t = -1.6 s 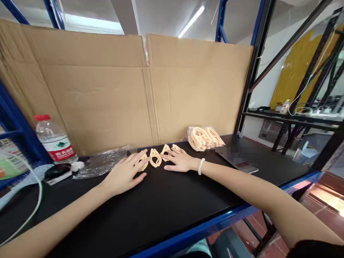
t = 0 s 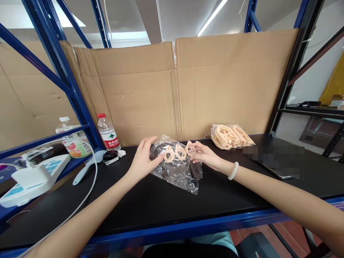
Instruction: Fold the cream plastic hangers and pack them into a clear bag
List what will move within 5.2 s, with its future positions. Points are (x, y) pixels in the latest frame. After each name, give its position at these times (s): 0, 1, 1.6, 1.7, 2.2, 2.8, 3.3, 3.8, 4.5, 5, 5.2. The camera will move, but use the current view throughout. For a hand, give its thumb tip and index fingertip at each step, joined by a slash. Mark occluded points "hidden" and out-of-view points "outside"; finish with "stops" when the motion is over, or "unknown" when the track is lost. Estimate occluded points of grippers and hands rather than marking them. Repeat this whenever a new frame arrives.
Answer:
clear plastic bag: (176, 165) (170, 161) (159, 165) (161, 169) (168, 173) (175, 170) (173, 177) (178, 186) (182, 187) (175, 197) (175, 197)
cream folding hanger: (201, 146) (201, 146) (201, 146) (201, 146) (201, 146) (202, 150) (216, 182) (222, 188) (220, 189) (178, 183) (176, 182)
left hand: (163, 154)/(158, 139) (154, 148)/(152, 148) (144, 155)/(143, 155) (141, 160)/(145, 152) (167, 184)/(169, 178) (165, 178)/(167, 182) (158, 188)/(169, 190) (161, 196)/(168, 198) (171, 200)/(178, 200) (177, 172)/(180, 171) (177, 173)/(180, 173)
right hand: (190, 158)/(188, 147) (197, 151)/(192, 147) (190, 170)/(188, 175) (183, 179)/(184, 184) (190, 198)/(174, 199) (207, 150)/(196, 150) (222, 178)/(218, 180) (233, 210)/(219, 187) (254, 223)/(235, 209) (202, 186)/(192, 182) (198, 188)/(187, 178)

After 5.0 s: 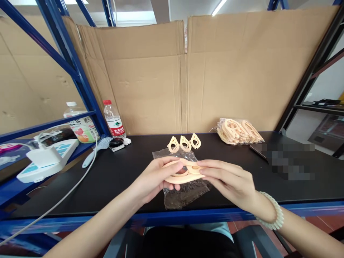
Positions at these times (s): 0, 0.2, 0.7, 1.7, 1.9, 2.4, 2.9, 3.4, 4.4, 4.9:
clear plastic bag: (182, 185) (182, 185) (182, 185) (183, 167) (179, 170) (178, 171) (181, 174) (185, 173) (187, 180) (191, 179)
cream folding hanger: (184, 172) (182, 172) (187, 172) (198, 188) (193, 177) (181, 168) (190, 163) stops
left hand: (184, 161)/(186, 161) (183, 163)/(185, 163) (169, 157)/(170, 156) (171, 176)/(180, 179) (172, 171)/(177, 169) (166, 177)/(180, 169) (174, 184)/(187, 174) (184, 194)/(191, 191) (181, 202)/(188, 203) (179, 205)/(192, 194)
right hand: (209, 177)/(199, 172) (204, 178)/(194, 168) (220, 185)/(207, 177) (235, 214)/(212, 200) (227, 205)/(205, 191) (194, 186)/(185, 175) (200, 175)/(192, 167) (210, 175)/(199, 166) (200, 167)/(198, 158) (210, 154)/(194, 143)

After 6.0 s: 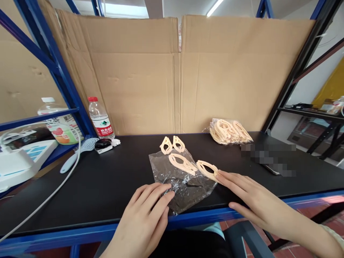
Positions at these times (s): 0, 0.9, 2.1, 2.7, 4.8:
left hand: (164, 206)/(176, 194) (166, 205)/(175, 199) (166, 207)/(174, 199) (166, 208)/(174, 200) (164, 208)/(173, 188)
right hand: (230, 200)/(216, 177) (230, 177)/(222, 171) (228, 179)/(212, 162) (231, 177)/(227, 178) unknown

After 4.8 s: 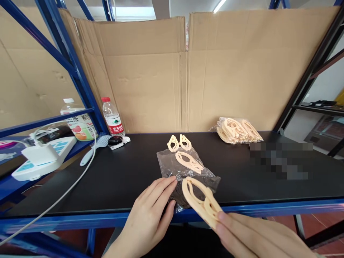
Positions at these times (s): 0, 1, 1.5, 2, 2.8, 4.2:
clear plastic bag: (187, 173) (182, 171) (177, 174) (184, 176) (185, 176) (181, 175)
cream folding hanger: (185, 143) (185, 143) (185, 143) (186, 144) (224, 178) (185, 163)
left hand: (171, 201)/(179, 183) (167, 198)/(175, 177) (168, 199)/(178, 182) (168, 200)/(177, 188) (169, 198)/(178, 186) (172, 203)/(178, 179)

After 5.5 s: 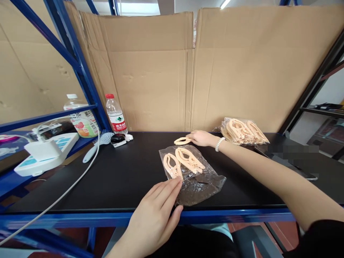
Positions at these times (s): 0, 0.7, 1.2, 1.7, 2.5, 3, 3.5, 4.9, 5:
clear plastic bag: (191, 176) (194, 175) (192, 175) (193, 175) (192, 174) (191, 175) (193, 173) (187, 166) (188, 166)
cream folding hanger: (183, 140) (216, 160) (226, 177) (227, 170) (231, 174) (236, 192) (211, 199) (174, 166) (174, 167)
left hand: (180, 206)/(186, 183) (179, 205)/(186, 182) (180, 205)/(186, 182) (181, 204)/(186, 181) (179, 204)/(186, 182) (180, 204)/(186, 182) (180, 206)/(185, 179) (173, 186)/(176, 189) (171, 183)/(174, 185)
right hand: (191, 140)/(188, 141) (233, 173)/(219, 166) (252, 215)/(236, 190) (255, 201)/(240, 177) (247, 177)/(242, 180) (278, 243)/(247, 218) outside/(228, 243) (215, 173)/(213, 177) (214, 170)/(213, 176)

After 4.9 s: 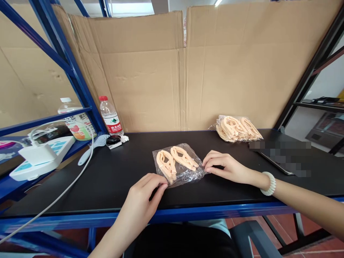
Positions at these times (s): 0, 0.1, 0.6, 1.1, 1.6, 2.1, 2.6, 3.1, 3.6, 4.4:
clear plastic bag: (179, 165) (180, 165) (181, 165) (180, 165) (181, 166) (181, 167) (174, 164) (159, 163) (158, 155) (153, 137)
cream folding hanger: (184, 158) (184, 158) (186, 159) (186, 158) (185, 158) (185, 159) (177, 153) (149, 157) (149, 154) (147, 137)
cream folding hanger: (167, 166) (167, 166) (168, 166) (168, 166) (168, 166) (168, 165) (170, 167) (163, 164) (162, 157) (158, 136)
left hand: (165, 185)/(168, 188) (163, 182)/(167, 184) (159, 180)/(165, 178) (162, 182)/(168, 184) (160, 191)/(169, 182) (155, 183)/(169, 168) (165, 173)/(172, 159) (146, 172)/(154, 162) (142, 168)/(155, 159) (144, 144)/(151, 139)
right hand: (208, 171)/(206, 174) (206, 168)/(206, 174) (199, 160)/(209, 169) (201, 165)/(205, 164) (201, 165)/(197, 156) (207, 156)/(199, 151) (187, 166)/(185, 162) (170, 140)/(159, 136) (160, 173)/(160, 155) (160, 144)/(155, 134)

